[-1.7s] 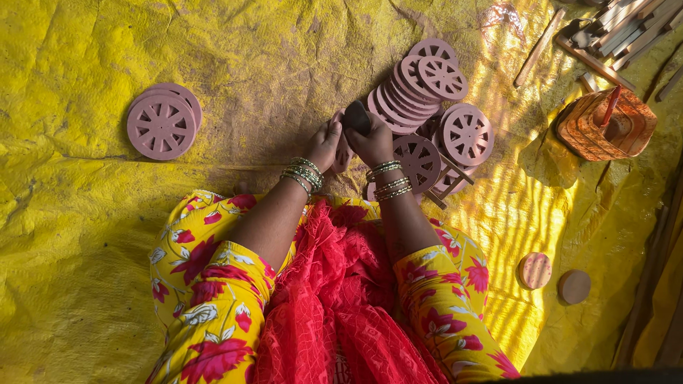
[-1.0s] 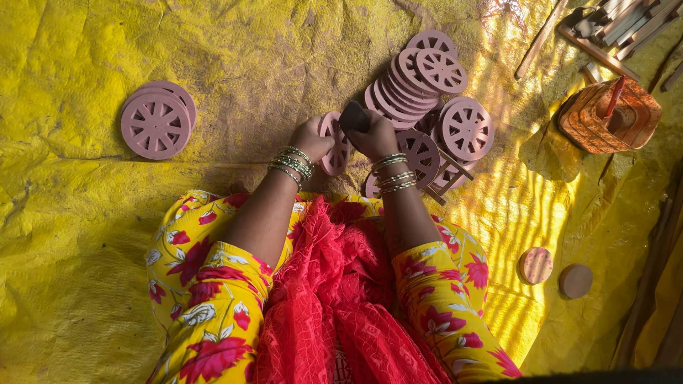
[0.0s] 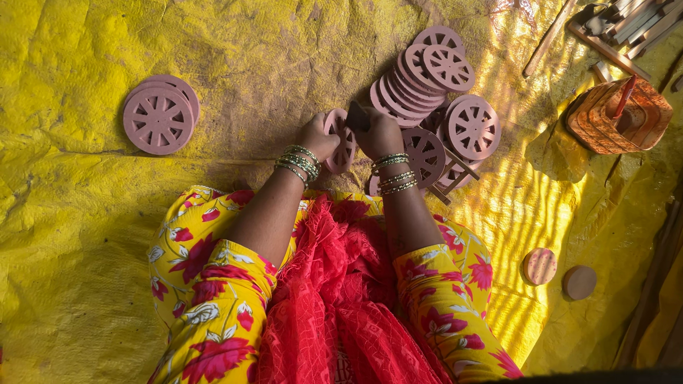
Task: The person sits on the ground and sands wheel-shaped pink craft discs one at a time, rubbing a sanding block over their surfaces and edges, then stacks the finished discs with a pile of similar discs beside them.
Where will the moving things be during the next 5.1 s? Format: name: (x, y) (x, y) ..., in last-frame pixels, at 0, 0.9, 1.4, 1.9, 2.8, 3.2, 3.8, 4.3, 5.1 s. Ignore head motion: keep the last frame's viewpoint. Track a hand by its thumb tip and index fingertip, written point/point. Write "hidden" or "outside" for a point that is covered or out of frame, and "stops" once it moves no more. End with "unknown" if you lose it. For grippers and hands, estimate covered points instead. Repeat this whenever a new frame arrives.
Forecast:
pink spoked wheel disc: (338, 141) (331, 141) (335, 132) (323, 127) (353, 129) (332, 122) stops
dark sandpaper piece: (357, 117) (332, 124) (350, 140) (350, 143) (350, 152) (352, 128) (353, 131) (339, 149) (345, 148)
left hand: (335, 136)/(331, 119) (335, 133)/(327, 113) (341, 116)/(337, 102) (318, 104)/(335, 97) (342, 105)/(356, 91) (319, 101)/(342, 95) (305, 100)/(332, 98) (303, 103)/(327, 95) (306, 111)/(331, 94)
right hand: (349, 126)/(356, 107) (334, 140)/(337, 103) (340, 150)/(354, 134) (330, 167)/(319, 130) (349, 171)/(355, 124) (354, 164)/(341, 127) (360, 148)/(346, 122) (350, 166)/(329, 150) (355, 165)/(338, 147)

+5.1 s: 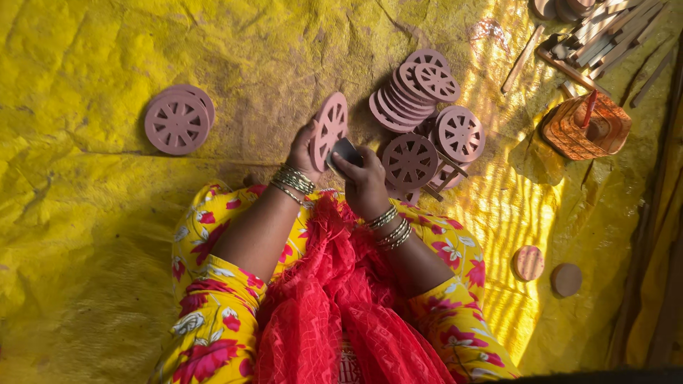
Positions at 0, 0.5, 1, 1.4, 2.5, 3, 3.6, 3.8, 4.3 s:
pink spoked wheel disc: (330, 131) (327, 134) (324, 134) (330, 135) (321, 128) (344, 135) (326, 132) (325, 132) (327, 137)
dark sandpaper piece: (345, 156) (343, 150) (344, 153) (362, 137) (346, 163) (349, 182) (346, 158) (360, 148) (347, 154)
left hand: (309, 122)/(331, 110) (314, 118)/(336, 115) (313, 116)/(330, 110) (317, 122)/(333, 108) (297, 121)/(324, 108) (340, 160)/(343, 106) (313, 139)/(324, 97) (306, 129)/(326, 103) (315, 123)/(334, 113)
right hand: (353, 172)/(339, 155) (350, 170)/(332, 157) (340, 169)/(337, 157) (360, 153)/(359, 135) (349, 159)/(347, 149) (343, 169)/(339, 173) (337, 164)/(344, 150) (345, 156)/(367, 134) (338, 173)/(351, 146)

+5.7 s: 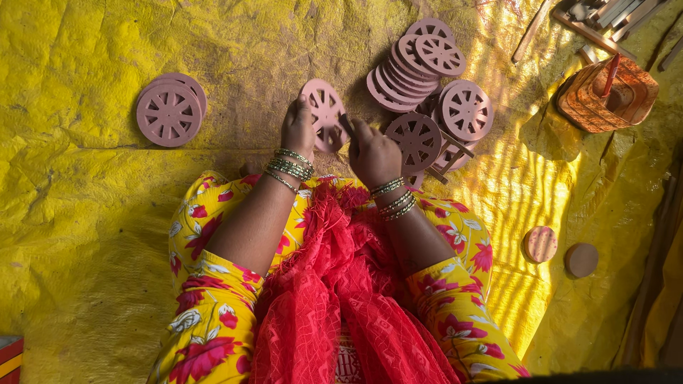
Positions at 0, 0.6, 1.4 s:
left hand: (304, 95)/(319, 98) (301, 94)/(316, 102) (287, 92)/(302, 94)

